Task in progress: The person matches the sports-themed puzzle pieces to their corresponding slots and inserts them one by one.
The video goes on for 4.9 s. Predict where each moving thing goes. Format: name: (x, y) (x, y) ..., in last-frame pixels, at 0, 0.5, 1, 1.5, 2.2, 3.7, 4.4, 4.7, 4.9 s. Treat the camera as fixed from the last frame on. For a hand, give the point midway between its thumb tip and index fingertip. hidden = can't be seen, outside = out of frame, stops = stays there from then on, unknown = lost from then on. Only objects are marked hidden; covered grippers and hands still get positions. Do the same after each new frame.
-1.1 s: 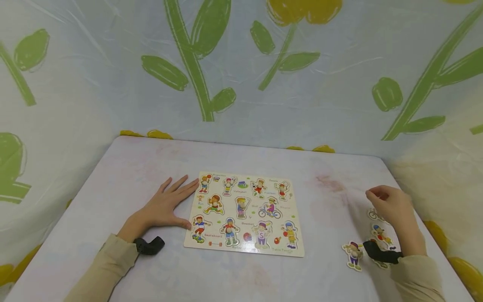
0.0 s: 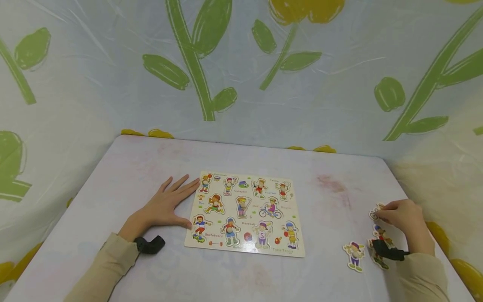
cyclist puzzle piece: (381, 213) (380, 213) (371, 206) (351, 196) (327, 188) (279, 197) (270, 207) stops
right hand: (388, 214) (387, 214) (379, 210) (358, 199) (335, 192) (288, 199) (279, 207) stops

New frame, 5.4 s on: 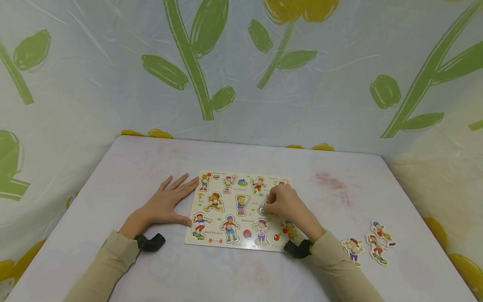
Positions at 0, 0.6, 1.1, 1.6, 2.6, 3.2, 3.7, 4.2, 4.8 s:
right hand: (276, 207) (275, 208) (276, 207) (278, 200) (340, 206) (360, 238) (362, 247) (361, 245) (358, 239)

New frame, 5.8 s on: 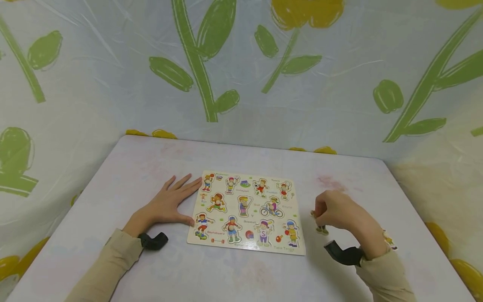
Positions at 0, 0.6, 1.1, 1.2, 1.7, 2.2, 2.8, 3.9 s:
baseball player puzzle piece in purple: (321, 222) (290, 214) (266, 226) (265, 229) (263, 233) stops
right hand: (325, 221) (299, 217) (276, 224) (274, 227) (271, 233) (270, 232) (269, 230) (309, 204)

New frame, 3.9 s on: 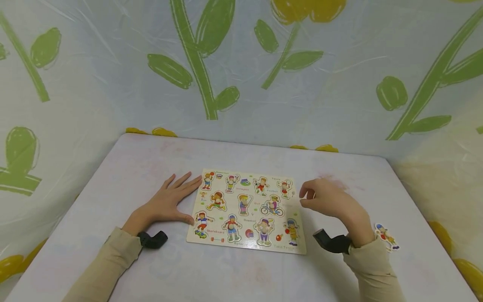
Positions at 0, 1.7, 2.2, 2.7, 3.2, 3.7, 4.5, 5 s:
table tennis player puzzle piece with blue cap: hidden (384, 236) (384, 235) (379, 229) (364, 218) (342, 210) (310, 213) (295, 226)

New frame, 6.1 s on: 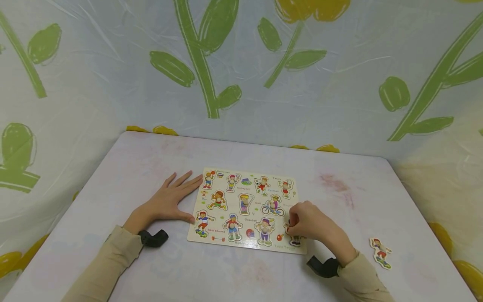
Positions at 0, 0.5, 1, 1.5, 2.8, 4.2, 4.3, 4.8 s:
skateboarder puzzle piece with red cap: (380, 253) (380, 253) (380, 253) (380, 253) hidden (370, 243) (366, 239) (351, 226)
right hand: (299, 230) (299, 230) (328, 215) (365, 215) unknown

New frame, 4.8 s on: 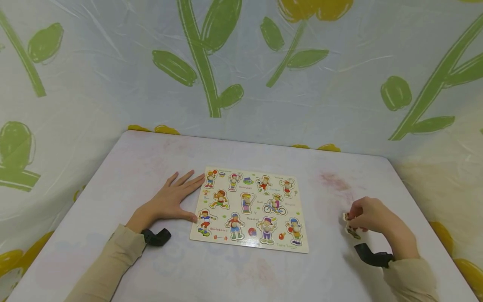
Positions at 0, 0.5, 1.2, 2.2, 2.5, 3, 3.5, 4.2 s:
skateboarder puzzle piece with red cap: (352, 225) (333, 213) (303, 199) (249, 193) (238, 197) (217, 211) (205, 222) (205, 224)
right hand: (357, 222) (338, 211) (308, 197) (257, 191) (244, 196) (226, 206) (214, 217) (213, 220)

